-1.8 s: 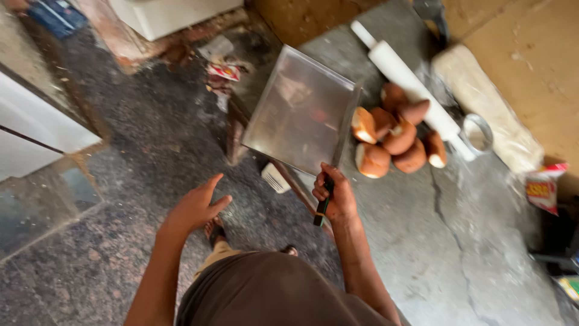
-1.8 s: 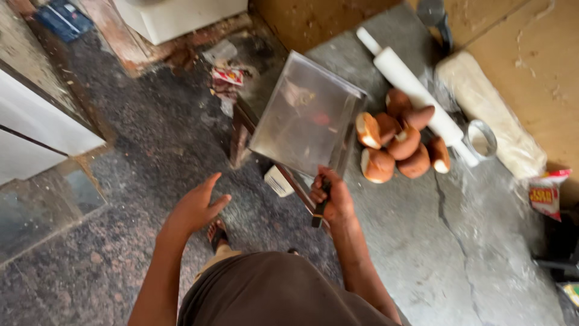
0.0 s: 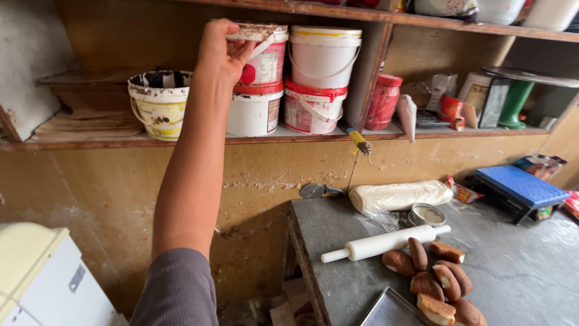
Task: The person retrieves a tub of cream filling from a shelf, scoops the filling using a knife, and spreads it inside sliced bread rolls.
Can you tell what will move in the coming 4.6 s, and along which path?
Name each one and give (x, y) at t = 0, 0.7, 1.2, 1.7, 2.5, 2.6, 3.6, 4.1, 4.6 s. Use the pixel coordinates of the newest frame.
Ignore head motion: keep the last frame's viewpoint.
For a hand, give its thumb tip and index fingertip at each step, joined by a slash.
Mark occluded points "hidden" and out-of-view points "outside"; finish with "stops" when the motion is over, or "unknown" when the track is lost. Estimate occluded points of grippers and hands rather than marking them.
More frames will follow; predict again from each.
red and white tub of cream filling: (260, 56) (264, 54) (295, 154) outside outside outside outside outside outside
left hand: (230, 20)/(232, 29) (240, 26)/(242, 42) (256, 159)/(249, 150) outside outside outside outside outside outside

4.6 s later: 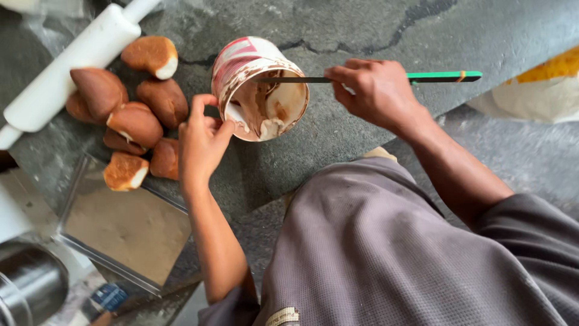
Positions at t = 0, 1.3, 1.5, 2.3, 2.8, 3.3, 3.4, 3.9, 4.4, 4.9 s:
long knife with green and black handle: (366, 79) (343, 115) (341, 121) (321, 133) (318, 123) (278, 118) (268, 117) (244, 133) (239, 139) (240, 142)
red and white tub of cream filling: (260, 89) (266, 100) (269, 105) (267, 107) (244, 97) (241, 83) stops
sliced brown bread roll: (166, 158) (166, 158) (166, 158) (166, 158) (166, 158) (166, 158) (166, 158) (173, 160) (202, 160) (224, 142)
left hand: (233, 121)/(218, 104) (251, 128)/(233, 111) (251, 136)/(234, 115) (258, 142)/(239, 122) (233, 132)/(217, 121) (214, 149)/(205, 132) (189, 156)/(178, 143) (179, 160)/(145, 165) (202, 160)/(182, 168) (211, 157)/(211, 150)
right hand: (336, 84)/(330, 74) (314, 117)/(311, 111) (312, 119)/(306, 111) (311, 131)/(305, 132) (311, 126)/(310, 120) (278, 126)/(279, 117) (274, 126)/(274, 116) (251, 142)/(252, 130) (246, 150)/(246, 135) (246, 153)/(244, 138)

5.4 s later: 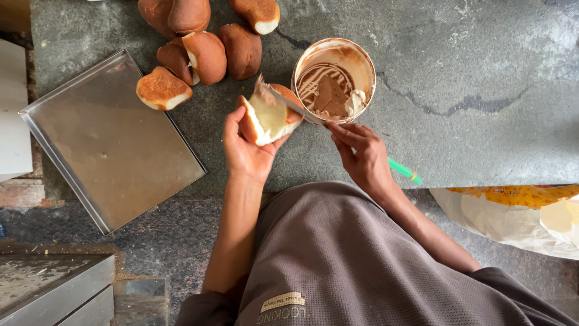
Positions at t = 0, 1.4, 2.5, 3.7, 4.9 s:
long knife with green and black handle: (337, 132) (388, 24) (321, 116) (307, 118) (331, 82)
sliced brown bread roll: (270, 113) (238, 127) (240, 98) (231, 99) (225, 95)
left hand: (239, 109)/(259, 94) (209, 129)/(220, 109) (203, 96)/(227, 79) (201, 105)/(217, 86) (189, 93)/(209, 80)
right hand: (333, 138)/(327, 120) (358, 52)/(370, 56) (323, 124)/(308, 113) (308, 127)/(291, 117) (334, 101)/(328, 80)

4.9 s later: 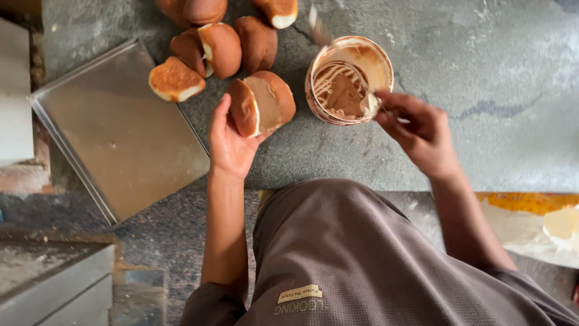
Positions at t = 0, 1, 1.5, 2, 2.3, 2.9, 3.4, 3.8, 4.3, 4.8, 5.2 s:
long knife with green and black handle: (375, 100) (460, 73) (421, 54) (402, 81) (386, 107) (407, 82) (379, 81) (376, 91) (330, 117) (347, 130) (372, 146)
sliced brown bread roll: (261, 104) (207, 125) stops
sliced brown bread roll: (176, 80) (179, 87) (145, 85) (200, 119) (231, 100) (270, 125) (255, 130) (247, 129) (288, 114) (281, 116) (255, 113)
left hand: (227, 100)/(244, 88) (191, 93)/(165, 62) (157, 78)/(133, 72) (175, 120)/(159, 98) (218, 124)/(202, 76) (264, 147)/(262, 80) (246, 127)/(257, 108) (244, 136)/(245, 110) (289, 117)/(277, 96) (268, 116)/(277, 93) (238, 115)/(244, 91)
right hand: (378, 119)/(373, 97) (461, 69)/(456, 55) (404, 66)/(416, 74) (359, 110)/(364, 108) (351, 105)/(349, 102) (367, 62)/(366, 60) (337, 72)/(339, 69) (360, 85)/(358, 85) (328, 114)/(325, 108) (339, 133)/(339, 115) (355, 147)/(344, 134)

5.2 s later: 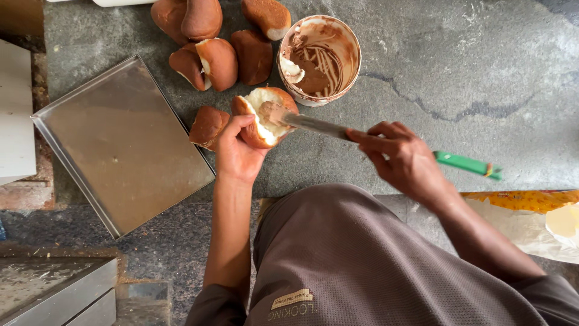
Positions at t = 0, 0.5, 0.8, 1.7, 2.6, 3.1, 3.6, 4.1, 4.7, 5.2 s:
long knife with green and black handle: (380, 143) (400, 115) (424, 101) (410, 126) (339, 119) (411, 102) (441, 92) (429, 87) (393, 124) (400, 119)
red and white tub of cream filling: (319, 60) (319, 60) (319, 60) (319, 60) (319, 60) (319, 60) (319, 60) (336, 78) (347, 79) (355, 90)
sliced brown bread roll: (265, 116) (284, 132) (281, 132) (285, 133) (309, 136) (192, 98) (197, 94) stops
left hand: (248, 117)/(253, 95) (266, 154)/(267, 102) (268, 146)/(264, 104) (271, 139)/(270, 110) (284, 127)/(293, 108) (209, 102)/(175, 82) (289, 102)/(269, 86) (330, 126)/(311, 119) (328, 132)/(313, 117) (333, 127)/(319, 119)
right hand: (363, 146)/(351, 133) (372, 119)/(351, 119) (390, 98)/(373, 97) (362, 130)/(347, 128) (336, 131)/(330, 104) (396, 108)/(392, 94) (410, 78)/(398, 79) (387, 94)/(381, 100) (361, 112)/(356, 110) (399, 118)/(393, 113)

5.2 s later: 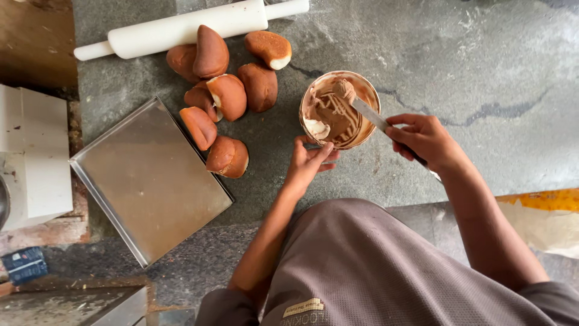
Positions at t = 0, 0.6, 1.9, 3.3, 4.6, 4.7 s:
long knife with green and black handle: (391, 131) (367, 141) (322, 136) (445, 125) (401, 161) (391, 159)
sliced brown bread roll: (227, 97) (222, 92) (288, 155) (259, 150) (257, 153) (263, 155)
left hand: (327, 144)/(314, 137) (254, 95)/(222, 68) (296, 153)/(277, 126) (239, 152)/(236, 134) (240, 155)/(243, 133) (248, 157)/(247, 132)
right hand: (389, 131)/(384, 125) (369, 142)/(363, 134) (311, 152)/(318, 125) (418, 117)/(406, 112) (366, 167)/(347, 161) (364, 165)/(342, 160)

